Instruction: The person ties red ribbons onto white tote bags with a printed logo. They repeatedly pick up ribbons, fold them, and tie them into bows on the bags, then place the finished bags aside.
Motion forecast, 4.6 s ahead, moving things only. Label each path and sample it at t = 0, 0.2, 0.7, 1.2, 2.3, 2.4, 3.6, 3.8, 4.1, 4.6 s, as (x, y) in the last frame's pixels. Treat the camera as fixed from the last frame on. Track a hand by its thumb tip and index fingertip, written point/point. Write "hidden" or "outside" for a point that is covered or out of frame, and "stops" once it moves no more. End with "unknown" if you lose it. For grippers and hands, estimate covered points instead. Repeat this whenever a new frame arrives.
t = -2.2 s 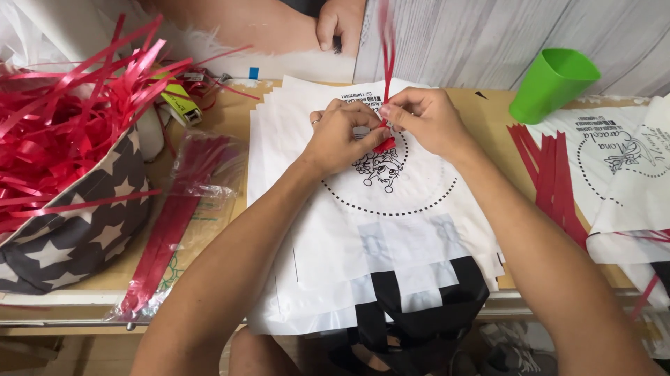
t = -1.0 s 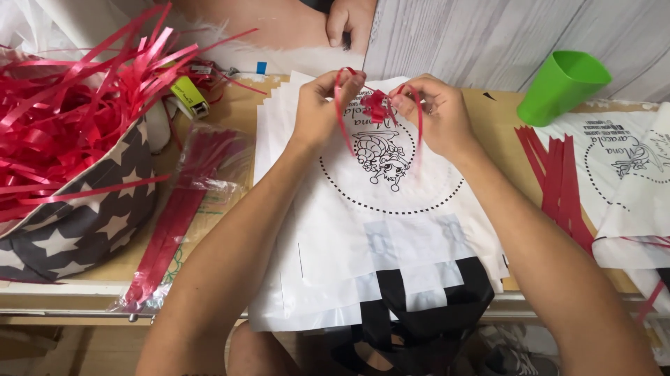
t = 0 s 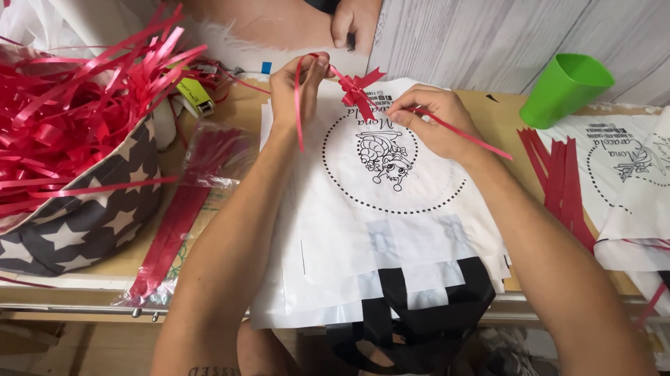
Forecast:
red ribbon pull bow: (357, 92) (357, 103) (373, 123) (390, 135) (379, 131) (378, 131) (380, 124) (381, 128) (379, 132) (385, 136)
left hand: (325, 54)/(329, 68) (335, 70)/(341, 72) (380, 104)/(377, 98) (392, 109)/(392, 100) (391, 116)/(389, 103) (392, 115)/(389, 102) (381, 100)/(386, 97) (380, 102)/(385, 99) (382, 108)/(385, 103) (382, 120)/(389, 117)
right hand: (392, 113)/(388, 116) (394, 115)/(390, 119) (388, 124)/(386, 119) (390, 107)/(390, 103) (388, 113)/(386, 109) (389, 114)/(383, 110) (390, 107)/(382, 107) (390, 114)/(382, 115) (382, 122)/(386, 115) (376, 119)/(383, 98)

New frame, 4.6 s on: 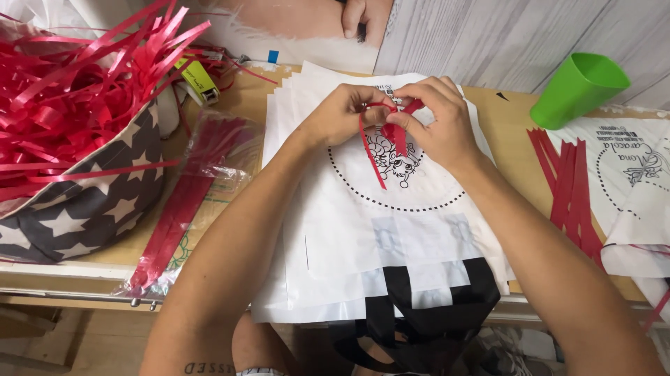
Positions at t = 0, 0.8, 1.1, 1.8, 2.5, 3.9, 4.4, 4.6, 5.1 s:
red ribbon pull bow: (394, 131) (389, 133) (391, 132) (389, 111) (380, 80) hidden hidden hidden hidden
left hand: (391, 114)/(398, 111) (388, 112)/(393, 110) (388, 114)/(392, 112) (376, 98)/(383, 102) (348, 58)/(352, 57) (151, 113)/(110, 76) (137, 119)/(134, 91) (107, 86)/(45, 7) (75, 144)/(35, 88)
right hand: (385, 113)/(393, 91) (391, 109)/(395, 107) (402, 102)/(400, 107) (433, 84)/(438, 78) (412, 114)/(408, 120) (386, 116)/(383, 107) stops

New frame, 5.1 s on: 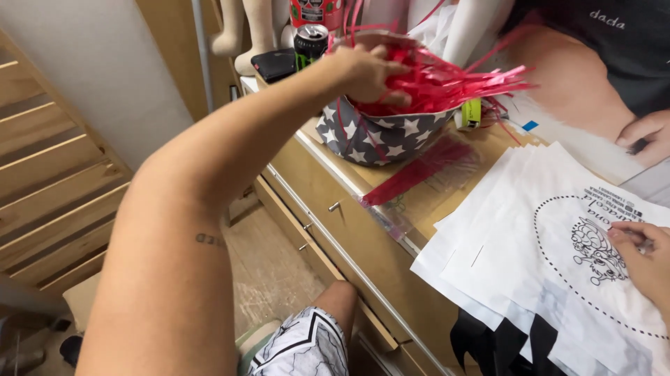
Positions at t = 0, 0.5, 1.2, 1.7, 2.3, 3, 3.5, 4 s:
red ribbon pull bow: hidden hidden hidden hidden outside (623, 220) (626, 244) (597, 245)
right hand: (612, 230)/(613, 224) (616, 235)/(617, 228) (596, 224)/(603, 220) (600, 223)/(603, 219) (602, 237)/(608, 236) (644, 225)/(623, 230) (640, 215)/(633, 218) (607, 222)/(602, 221)

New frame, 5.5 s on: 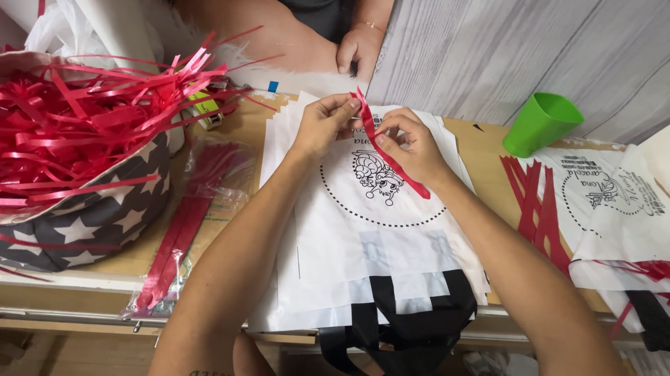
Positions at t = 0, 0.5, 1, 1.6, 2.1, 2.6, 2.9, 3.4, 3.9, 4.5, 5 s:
red ribbon pull bow: (383, 151) (375, 168) (363, 167) (366, 165) (377, 169) (373, 172) (373, 172) (369, 173) (388, 172) stops
left hand: (359, 100)/(360, 99) (361, 104)/(358, 94) (365, 115)/(366, 103) (376, 120)/(376, 103) (380, 124)/(379, 101) (375, 117)/(379, 103) (375, 118)/(376, 104) (381, 128)/(373, 112) (371, 110)/(371, 103) (374, 117)/(377, 106) (381, 123)/(383, 115)
right hand: (377, 136)/(377, 131) (376, 139)/(378, 132) (370, 146)/(372, 139) (369, 147)/(369, 140) (375, 129)/(377, 125) (374, 133)/(385, 121) (371, 138)/(385, 125) (367, 142)/(377, 119) (371, 136)/(384, 112) (374, 134)/(388, 109) (375, 128)/(391, 107)

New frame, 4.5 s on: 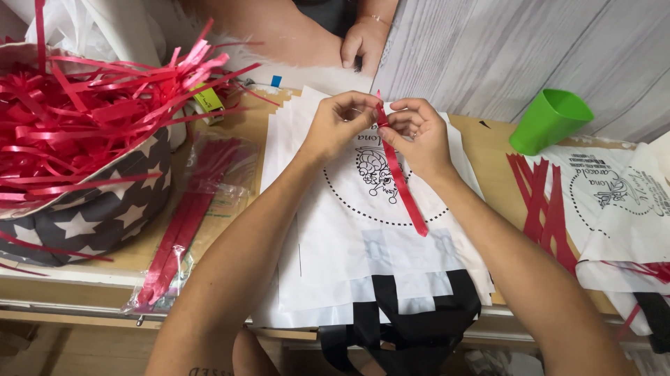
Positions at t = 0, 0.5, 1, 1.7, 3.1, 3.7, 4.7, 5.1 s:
red ribbon pull bow: (395, 167) (396, 168) (394, 166) (392, 164) (389, 165) (388, 164) (383, 165) (370, 163)
left hand: (379, 113)/(382, 102) (385, 120)/(388, 111) (385, 112)/(385, 110) (383, 115)/(384, 111) (384, 114)/(384, 113) (383, 112)/(383, 110) (384, 112)/(386, 113) (385, 119)/(386, 118)
right hand: (378, 130)/(393, 105) (379, 125)/(396, 104) (380, 128)/(394, 109) (375, 130)/(384, 117) (378, 128)/(380, 126) (374, 130)/(376, 130) (377, 131)/(378, 128) (385, 121)/(384, 116)

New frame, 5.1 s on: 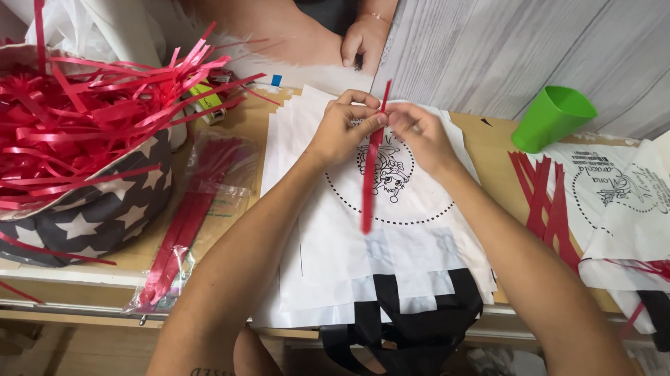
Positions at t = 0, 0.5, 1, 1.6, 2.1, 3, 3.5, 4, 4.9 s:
red ribbon pull bow: (372, 162) (401, 179) (404, 179) (394, 155) (396, 154) (373, 124) (373, 107) (380, 106) (393, 141)
left hand: (386, 117)/(387, 116) (409, 169)/(406, 169) (412, 176)/(408, 176) (397, 147)/(393, 146) (398, 147)/(394, 148) (368, 89)/(368, 84) (347, 78)/(350, 74) (347, 77)/(349, 80) (398, 131)/(395, 112)
right hand: (387, 120)/(386, 114) (479, 65)/(477, 71) (506, 58)/(498, 63) (400, 120)/(399, 119) (398, 115)/(402, 119) (389, 126)/(390, 122) (398, 114)/(395, 113) (408, 111)/(406, 113) (395, 120)/(399, 112)

